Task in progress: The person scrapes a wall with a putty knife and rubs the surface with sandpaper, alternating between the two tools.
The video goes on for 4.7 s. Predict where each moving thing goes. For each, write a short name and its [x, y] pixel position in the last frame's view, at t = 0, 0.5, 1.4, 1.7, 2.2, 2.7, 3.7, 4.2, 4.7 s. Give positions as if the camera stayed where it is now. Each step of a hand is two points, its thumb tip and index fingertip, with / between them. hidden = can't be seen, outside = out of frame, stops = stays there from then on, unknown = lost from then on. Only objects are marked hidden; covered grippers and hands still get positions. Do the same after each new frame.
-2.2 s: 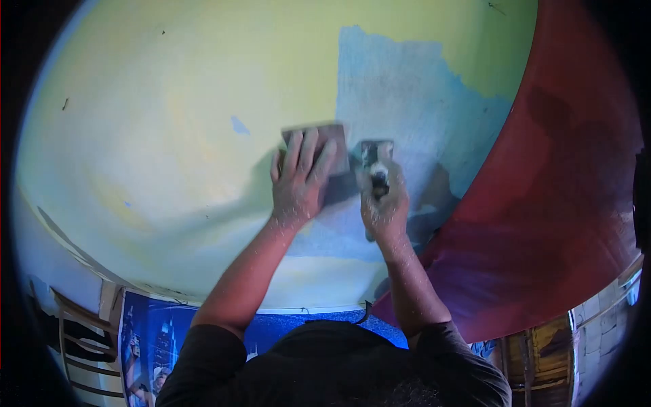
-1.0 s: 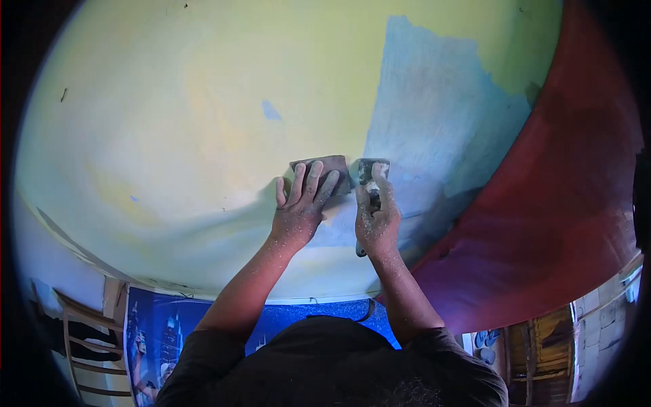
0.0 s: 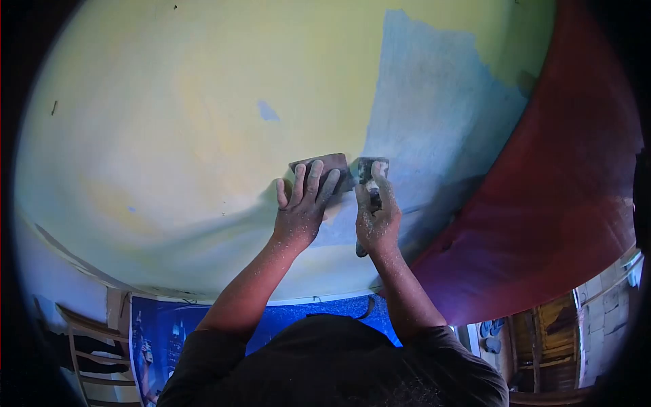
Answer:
brown sandpaper sheet: [321, 174] [321, 176] [321, 180] [322, 181] [321, 182] [321, 185] [321, 189] stops
putty knife: [371, 199] [374, 191] [379, 183] [381, 181] [384, 180] [387, 171] [398, 153] [401, 158] [410, 128]
left hand: [323, 212]/[335, 175] [322, 218]/[334, 178] [322, 221]/[333, 181] [321, 222]/[334, 182] [322, 222]/[333, 183] [323, 226]/[333, 186] [322, 230]/[331, 190] [322, 233]/[332, 194] [322, 235]/[332, 196]
right hand: [361, 188]/[374, 166] [362, 183]/[377, 159] [368, 172]/[384, 147] [370, 168]/[388, 143] [373, 163]/[391, 137] [375, 157]/[391, 130] [384, 137]/[402, 109] [387, 130]/[411, 96] [394, 106]/[418, 73]

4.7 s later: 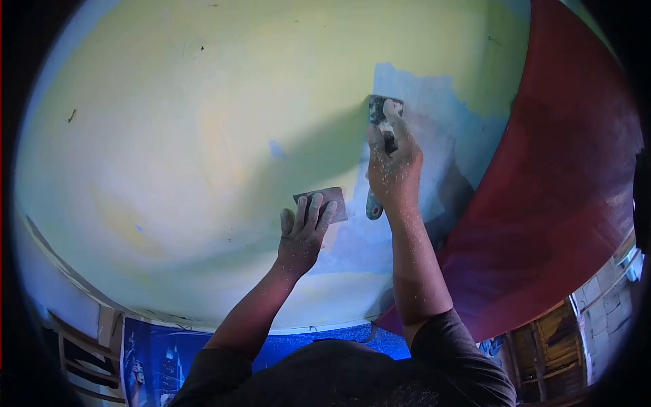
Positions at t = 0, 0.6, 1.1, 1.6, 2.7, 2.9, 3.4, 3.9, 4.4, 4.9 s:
brown sandpaper sheet: [320, 207] [320, 208] [333, 188] [404, 114] [445, 127] [441, 82] [389, 143] [366, 200] [342, 190] [344, 157]
putty knife: [384, 148] [387, 132] [402, 212] [410, 225] [406, 234] [412, 228] [425, 210] [414, 219] [416, 216] [408, 215]
left hand: [322, 243]/[330, 206] [328, 241]/[330, 206] [330, 209]/[345, 185] [400, 139]/[420, 115] [436, 148]/[454, 135] [427, 101]/[451, 90] [383, 162]/[401, 141] [365, 212]/[377, 194] [345, 204]/[350, 185] [355, 176]/[354, 149]
right hand: [371, 133]/[388, 111] [376, 116]/[393, 92] [390, 204]/[409, 180] [400, 216]/[424, 198] [396, 230]/[416, 208] [403, 224]/[426, 202] [417, 206]/[436, 184] [404, 221]/[421, 194] [411, 222]/[425, 194] [399, 211]/[405, 208]

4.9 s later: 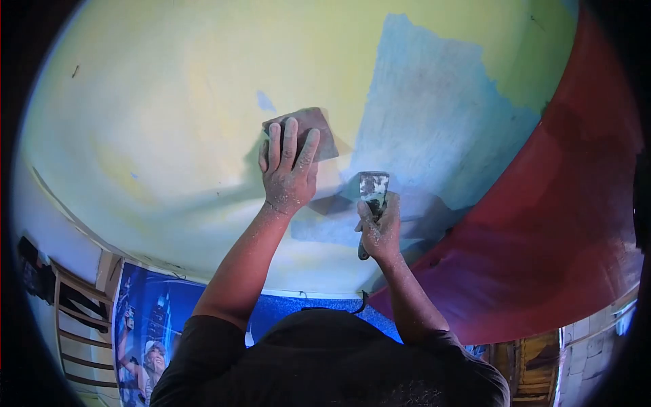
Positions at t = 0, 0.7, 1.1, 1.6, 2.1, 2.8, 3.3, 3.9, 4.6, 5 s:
brown sandpaper sheet: [301, 137] [307, 136] [311, 135] [312, 135] [313, 136] hidden hidden [311, 145] [310, 150] [310, 152]
right hand: [361, 202]/[371, 199] [362, 193]/[369, 205] [364, 193]/[369, 204] [364, 191]/[369, 203] stops

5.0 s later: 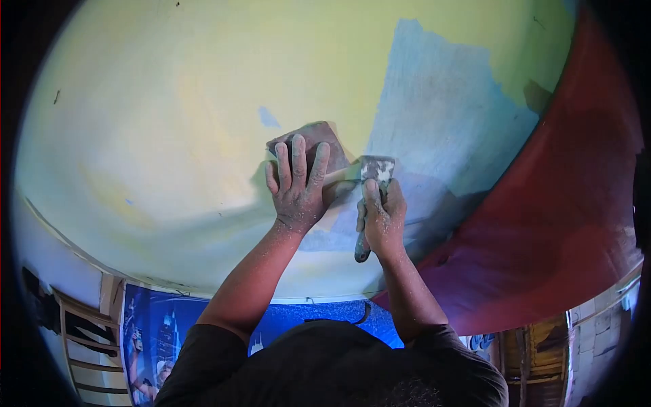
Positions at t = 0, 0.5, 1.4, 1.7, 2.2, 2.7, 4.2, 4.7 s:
putty knife: [372, 201] [377, 188] [380, 183] [380, 180] [383, 169] [384, 165] [391, 152] [394, 123]
left hand: [337, 175]/[317, 145] [345, 177]/[322, 143] [349, 182]/[320, 143] [351, 181]/[322, 141] [349, 182]/[321, 141] [348, 180]/[320, 140] stops
right hand: [369, 180]/[369, 192] [374, 164]/[373, 175] [376, 156]/[376, 170] [376, 151]/[376, 166] [381, 140]/[382, 157] [382, 135]/[382, 151] [388, 110]/[385, 130] [390, 88]/[388, 106]

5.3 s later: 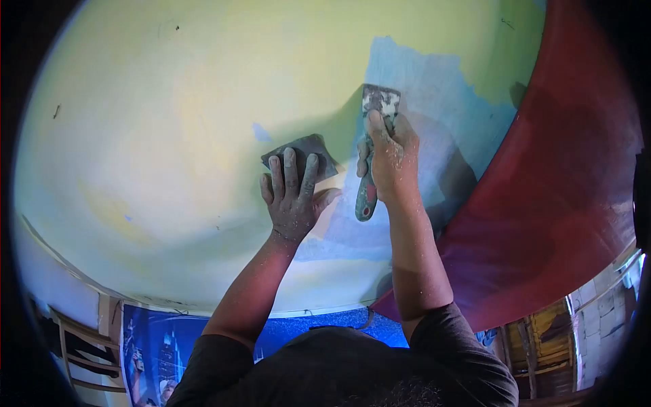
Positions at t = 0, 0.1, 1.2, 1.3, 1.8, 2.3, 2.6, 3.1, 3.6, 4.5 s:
brown sandpaper sheet: [300, 162] [300, 162] [301, 163] [301, 163] [327, 106] [364, 134] [351, 196] [406, 88] [398, 164] [362, 161]
putty knife: [375, 144] [377, 126] [383, 105] [384, 103] [386, 234] [391, 260] [388, 267] [393, 266] [398, 265] [403, 255]
left hand: [338, 191]/[308, 156] [339, 192]/[310, 156] [338, 192]/[311, 157] [337, 192]/[312, 159] [348, 143]/[349, 102] [374, 163]/[382, 132] [366, 216]/[366, 191] [420, 127]/[426, 88] [401, 190]/[411, 163] [382, 186]/[376, 157]
right hand: [370, 112]/[368, 126] [372, 95]/[370, 109] [380, 67]/[377, 86] [381, 68]/[380, 86] [381, 217]/[383, 227] [383, 246]/[387, 256] [380, 254]/[386, 262] [384, 254]/[388, 261] [393, 251]/[394, 259] [402, 250]/[401, 248]

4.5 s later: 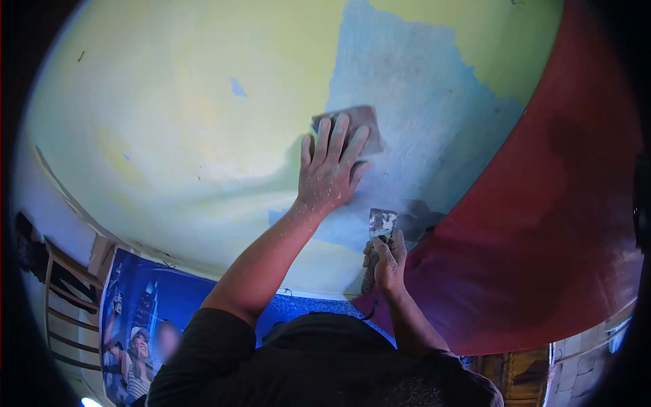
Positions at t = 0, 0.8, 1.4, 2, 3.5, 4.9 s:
brown sandpaper sheet: [348, 132] [351, 137] [328, 201] [308, 143] [318, 186] [316, 187]
left hand: [366, 164]/[363, 131] [369, 173]/[367, 136] [336, 220]/[338, 199] [326, 173]/[321, 140] [341, 229]/[330, 187] [334, 228]/[325, 189]
right hand: [378, 240]/[378, 238] [380, 235]/[378, 237] [384, 235]/[382, 237] [386, 234]/[381, 239] [381, 223]/[379, 236] [378, 221]/[374, 234]

